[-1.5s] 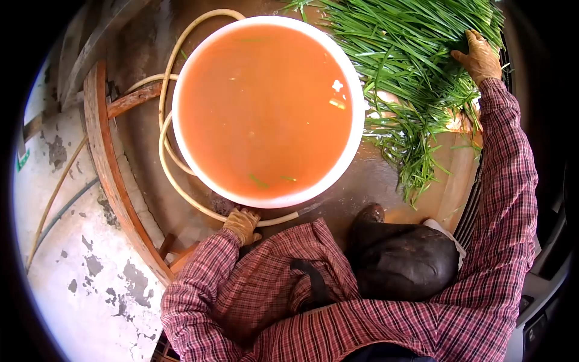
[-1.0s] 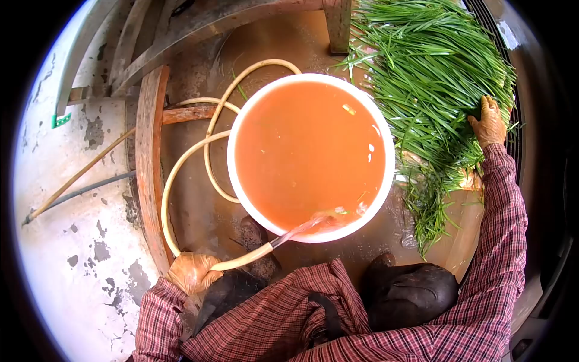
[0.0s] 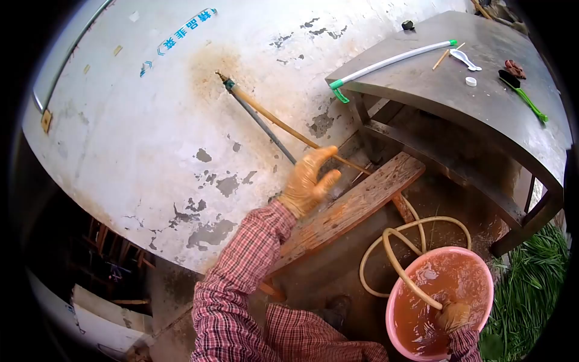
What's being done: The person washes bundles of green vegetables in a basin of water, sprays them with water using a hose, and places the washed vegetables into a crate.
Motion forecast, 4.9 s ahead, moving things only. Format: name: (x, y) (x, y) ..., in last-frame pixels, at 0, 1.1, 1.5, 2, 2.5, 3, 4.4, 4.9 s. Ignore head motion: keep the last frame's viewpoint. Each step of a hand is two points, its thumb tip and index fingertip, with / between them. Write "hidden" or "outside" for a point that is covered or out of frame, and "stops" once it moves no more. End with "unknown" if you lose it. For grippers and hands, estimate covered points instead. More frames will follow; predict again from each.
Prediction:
yellow rubber hose: (387, 233) (400, 253) (400, 255) (401, 255) (403, 254) (400, 248) (422, 254) (419, 253)
left hand: (335, 176)/(332, 152) (216, 70)/(220, 78) (216, 67)/(221, 73) (208, 63)/(214, 70) (216, 66)/(221, 64) (217, 55)/(216, 61) (213, 59)/(207, 59) (216, 60)/(214, 54)
right hand: (440, 310)/(445, 307) (449, 332)/(456, 331) (451, 333)/(458, 332) (454, 332)/(460, 332) (456, 331)/(461, 332) (456, 328)/(458, 330) (457, 322)/(466, 309) (455, 318)/(463, 305)

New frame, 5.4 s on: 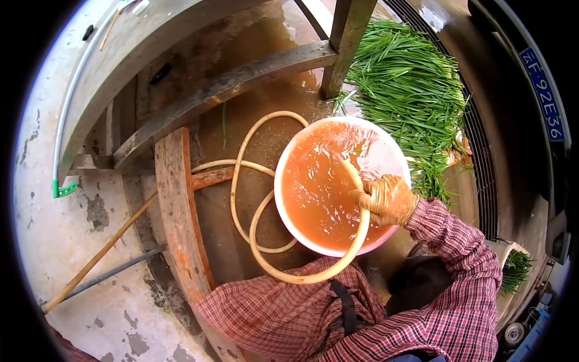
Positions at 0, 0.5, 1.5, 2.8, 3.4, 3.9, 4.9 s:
yellow rubber hose: (254, 220) (258, 223) (259, 214) (269, 205) (264, 211) (277, 219) (390, 170)
right hand: (364, 207)/(357, 193) (365, 208)/(358, 195) (368, 211)/(366, 199) (370, 207)/(369, 197) (371, 209)/(369, 199) (305, 243)/(308, 238) (430, 164)/(425, 162)

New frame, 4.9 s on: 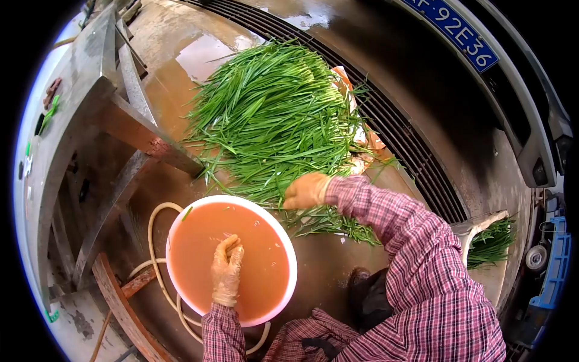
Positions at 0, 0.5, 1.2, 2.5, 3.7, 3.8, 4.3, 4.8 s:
bundle of green chives: hidden hidden hidden (301, 192) (294, 188) (293, 196) (292, 197) (305, 206)
white and orange sack piled with chives: (280, 127) (289, 132) (288, 131) (299, 146) stops
left hand: (242, 249)/(237, 239) (315, 238)/(307, 230) (329, 242)/(321, 237) (311, 208)/(315, 215) (288, 210)/(296, 206) (286, 215)/(297, 209) (288, 233)/(297, 223) (329, 228)/(319, 220)
right hand: (292, 211)/(296, 205) (357, 171)/(352, 168) (345, 194)/(344, 192) (346, 161)/(355, 152) (321, 200)/(330, 183) (319, 215)/(328, 194) (320, 234)/(325, 198) (336, 246)/(341, 200)

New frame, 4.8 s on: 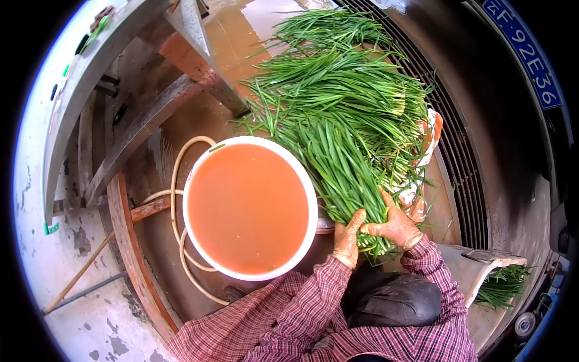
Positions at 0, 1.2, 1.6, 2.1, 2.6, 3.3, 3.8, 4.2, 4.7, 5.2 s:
bundle of green chives: (346, 181) (227, 195) (238, 204) (254, 232) (206, 238) (217, 186) (218, 186) (221, 189) (206, 188) (203, 202)
left hand: (362, 211)/(354, 200) (249, 224)/(270, 221) (259, 226)/(275, 223) (271, 256)/(283, 247) (242, 299)/(250, 268) (243, 220)/(243, 212) (192, 205)/(191, 204) (201, 175)/(200, 172) (211, 192)/(202, 168) (224, 200)/(211, 192)
right hand: (363, 232)/(381, 187) (260, 226)/(276, 223) (266, 228)/(281, 224) (273, 261)/(283, 244) (253, 309)/(256, 255) (254, 224)/(257, 202) (225, 177)/(242, 151) (210, 191)/(221, 165) (219, 203)/(214, 180) (232, 219)/(206, 195)

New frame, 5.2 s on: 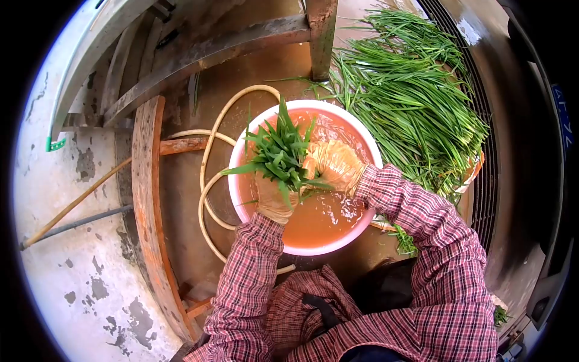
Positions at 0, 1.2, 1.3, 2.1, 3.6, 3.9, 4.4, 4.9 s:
bundle of green chives: (280, 158) (277, 167) (275, 168) (234, 194) (232, 162) (247, 168) (257, 191) (261, 198)
small handful of loose chive leaves: hidden hidden hidden hidden (285, 209) (280, 202) (310, 143) (295, 124)
left hand: (307, 164)/(297, 150) (288, 160)/(277, 145) (287, 163)/(276, 148) (245, 187)/(227, 156) (174, 208)/(179, 195) (194, 218)/(200, 203) (211, 237)/(221, 222) (218, 240)/(225, 225)
right hand: (306, 186)/(286, 151) (386, 146)/(386, 112) (390, 146)/(389, 113) (315, 224)/(281, 151) (277, 234)/(276, 225) (269, 189)/(252, 187) (298, 149)/(299, 130) (289, 136)/(299, 134)

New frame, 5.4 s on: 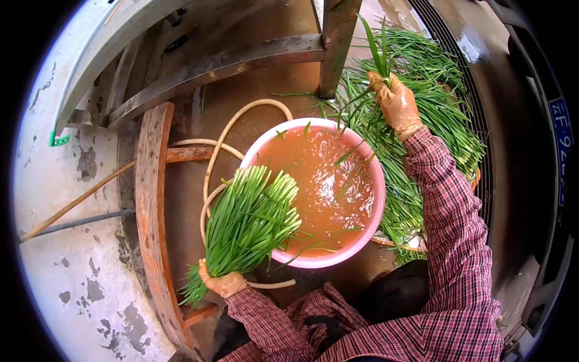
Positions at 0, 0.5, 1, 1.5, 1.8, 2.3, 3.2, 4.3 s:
bundle of green chives: (246, 224) (254, 223) (265, 203) (264, 255) (264, 259) (262, 268) (277, 245) (292, 174)
small handful of loose chive leaves: (380, 68) (464, 113) hidden hidden hidden hidden hidden hidden
left hand: (201, 263)/(206, 254) (181, 252)/(179, 242) (171, 236)/(167, 221) (252, 274)/(235, 264) (246, 288)/(231, 279) (243, 302)/(229, 294) (284, 247)/(272, 236) (248, 219)/(230, 210)
right hand: (371, 78)/(374, 78) (464, 101)/(449, 104) (388, 255)/(396, 239) (309, 265)/(281, 213) (335, 236)/(325, 220) (341, 187)/(339, 178) (306, 182)/(308, 147) (351, 224)/(320, 204)

